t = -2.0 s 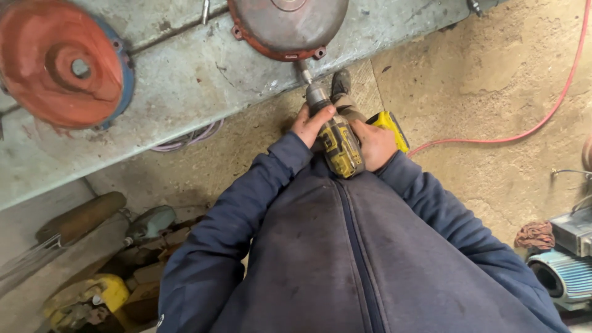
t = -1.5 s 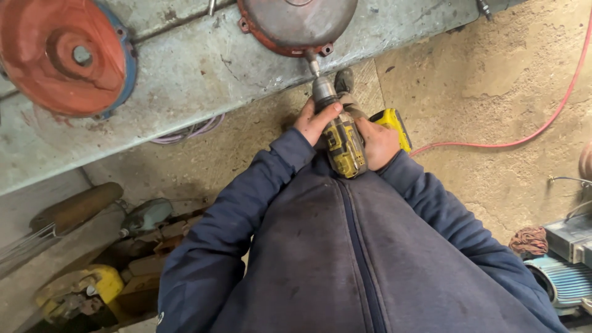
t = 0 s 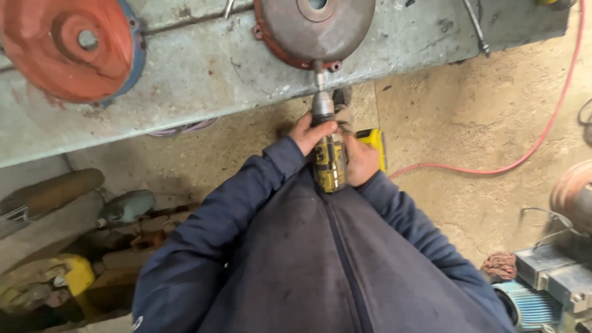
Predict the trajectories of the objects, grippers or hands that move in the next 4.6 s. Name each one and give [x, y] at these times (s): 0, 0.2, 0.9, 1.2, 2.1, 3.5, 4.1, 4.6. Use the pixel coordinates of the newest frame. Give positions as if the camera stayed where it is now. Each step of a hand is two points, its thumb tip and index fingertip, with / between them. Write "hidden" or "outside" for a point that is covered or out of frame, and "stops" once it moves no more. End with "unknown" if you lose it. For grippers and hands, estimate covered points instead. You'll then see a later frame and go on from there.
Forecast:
left hand: [333, 125]/[335, 114] [331, 129]/[331, 115] [331, 129]/[328, 119] [334, 130]/[330, 115] [332, 129]/[331, 116] [333, 127]/[332, 115] [327, 127]/[324, 118] [326, 126]/[324, 120]

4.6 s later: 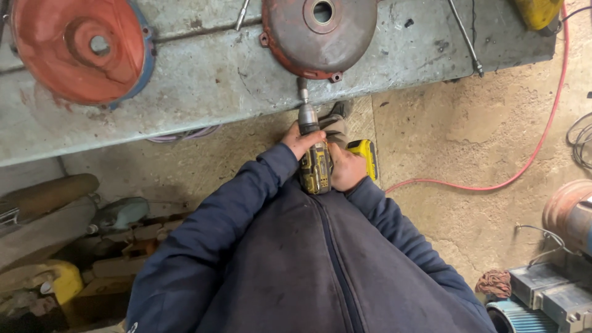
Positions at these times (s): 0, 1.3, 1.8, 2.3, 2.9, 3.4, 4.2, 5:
yellow and black cordless drill: [315, 162] [329, 152] [325, 152] [308, 148] [308, 137] [298, 136] [285, 143] [289, 139]
left hand: [322, 134]/[320, 128] [337, 124]/[336, 119] [331, 123]/[332, 122] [309, 116]/[311, 115] [314, 104]/[315, 104] [309, 105]/[310, 105] [288, 112]/[290, 117] [296, 110]/[295, 112]
right hand: [325, 163]/[329, 146] [335, 155]/[342, 141] [331, 157]/[339, 142] [318, 155]/[325, 137] [315, 144]/[327, 130] [304, 149]/[318, 130] [299, 152]/[305, 130] [298, 146]/[308, 124]

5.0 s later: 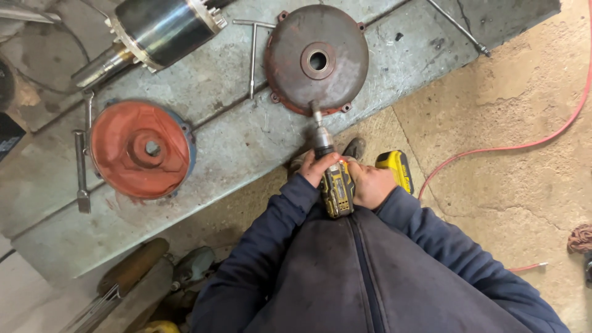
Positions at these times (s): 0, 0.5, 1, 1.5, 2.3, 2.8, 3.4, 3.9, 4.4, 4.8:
yellow and black cordless drill: [337, 182] [337, 169] [335, 160] [333, 152] [345, 169] [327, 163] [331, 155] [332, 161] [330, 182] [344, 180]
left hand: [335, 156]/[335, 157] [335, 138]/[339, 141] [334, 128]/[337, 128] [334, 120]/[336, 118] [344, 138]/[346, 138] [322, 132]/[325, 132] [323, 121]/[329, 121] [321, 127]/[328, 125] [318, 151]/[323, 150] [312, 145]/[311, 129]
right hand: [346, 187]/[348, 165] [356, 178]/[354, 156] [352, 167]/[350, 142] [352, 163]/[352, 140] [363, 177]/[364, 158] [350, 170]/[343, 145] [348, 161]/[348, 142] [351, 166]/[344, 142] [351, 188]/[340, 161] [348, 183]/[350, 155]

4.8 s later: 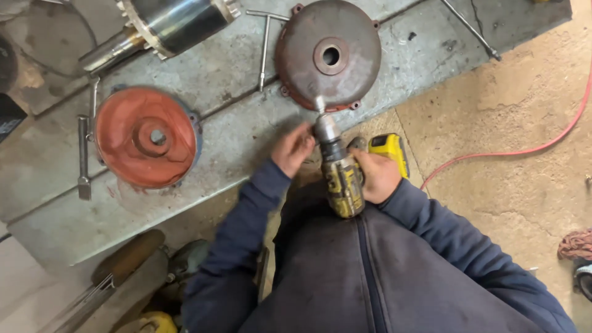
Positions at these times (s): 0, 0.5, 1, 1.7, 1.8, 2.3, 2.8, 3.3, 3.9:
yellow and black cordless drill: [342, 176] [444, 202] [411, 178] [392, 180] [385, 185] stops
gray and red domed motor end cover: [329, 56] [318, 60] [291, 89] [308, 103] stops
left hand: [311, 141]/[310, 125] [306, 120]/[331, 70] [312, 137]/[304, 92] [363, 146]/[375, 151] [363, 143]/[367, 146] [369, 152]/[366, 150] [372, 154]/[368, 155] [373, 152]/[363, 150] [373, 151]/[363, 148]
right hand: [346, 179]/[349, 151] [428, 187]/[419, 178] [394, 187]/[398, 173] [386, 192]/[392, 173] [387, 200]/[387, 182] [383, 198]/[385, 184] [386, 199]/[386, 184] [384, 196]/[386, 182] [383, 195]/[387, 182]

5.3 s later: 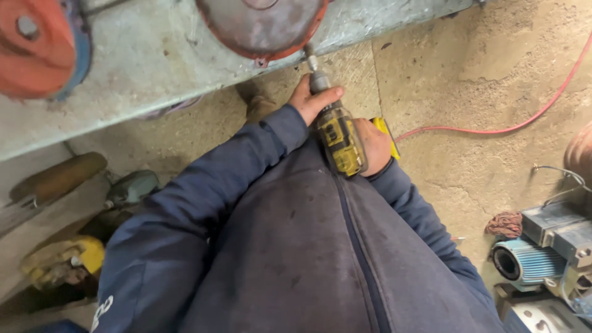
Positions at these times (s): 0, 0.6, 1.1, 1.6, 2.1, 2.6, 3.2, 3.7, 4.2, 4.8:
left hand: [340, 91]/[330, 83] [331, 85]/[324, 73] [335, 90]/[328, 85] [335, 95]/[328, 90] [338, 97]/[332, 89] [341, 99]/[334, 90] [343, 98]/[337, 90] [346, 98]/[340, 88] [350, 96]/[345, 84] [345, 101]/[338, 95]
right hand: [337, 147]/[344, 129] [346, 134]/[350, 117] [350, 142]/[355, 126] [347, 148]/[353, 130] [347, 150]/[355, 131] [349, 151]/[355, 132] [355, 148]/[362, 131] [352, 149]/[359, 131] stops

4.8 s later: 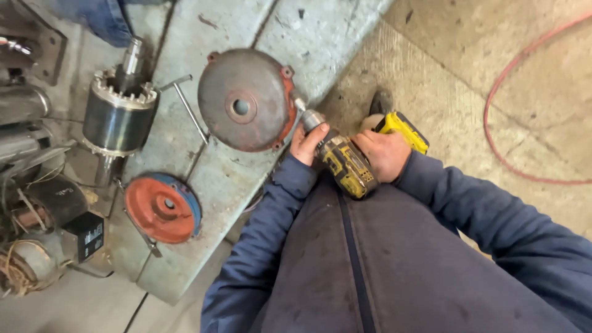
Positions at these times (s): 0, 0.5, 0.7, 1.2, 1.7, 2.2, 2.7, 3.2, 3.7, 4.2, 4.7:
yellow and black cordless drill: [344, 161] [340, 168] [340, 168] [337, 167] [341, 160] [340, 155] [336, 154] [332, 121] [331, 124] [339, 154] [346, 164]
left hand: [324, 126]/[324, 120] [325, 131]/[326, 126] [325, 132]/[326, 128] [324, 131]/[323, 126] [322, 126]/[322, 119] [314, 120]/[319, 117] [305, 124]/[322, 117] [299, 101]/[329, 97] [297, 104]/[325, 101] [314, 126]/[335, 126] [317, 140]/[330, 135]
right hand: [360, 160]/[353, 142] [356, 173]/[354, 153] [355, 173]/[358, 157] [352, 172]/[352, 154] [358, 164]/[354, 147] [357, 161]/[358, 140] [357, 154]/[356, 133] [349, 110]/[342, 86] [347, 116]/[339, 93] [354, 158]/[350, 135] [362, 165]/[351, 148]

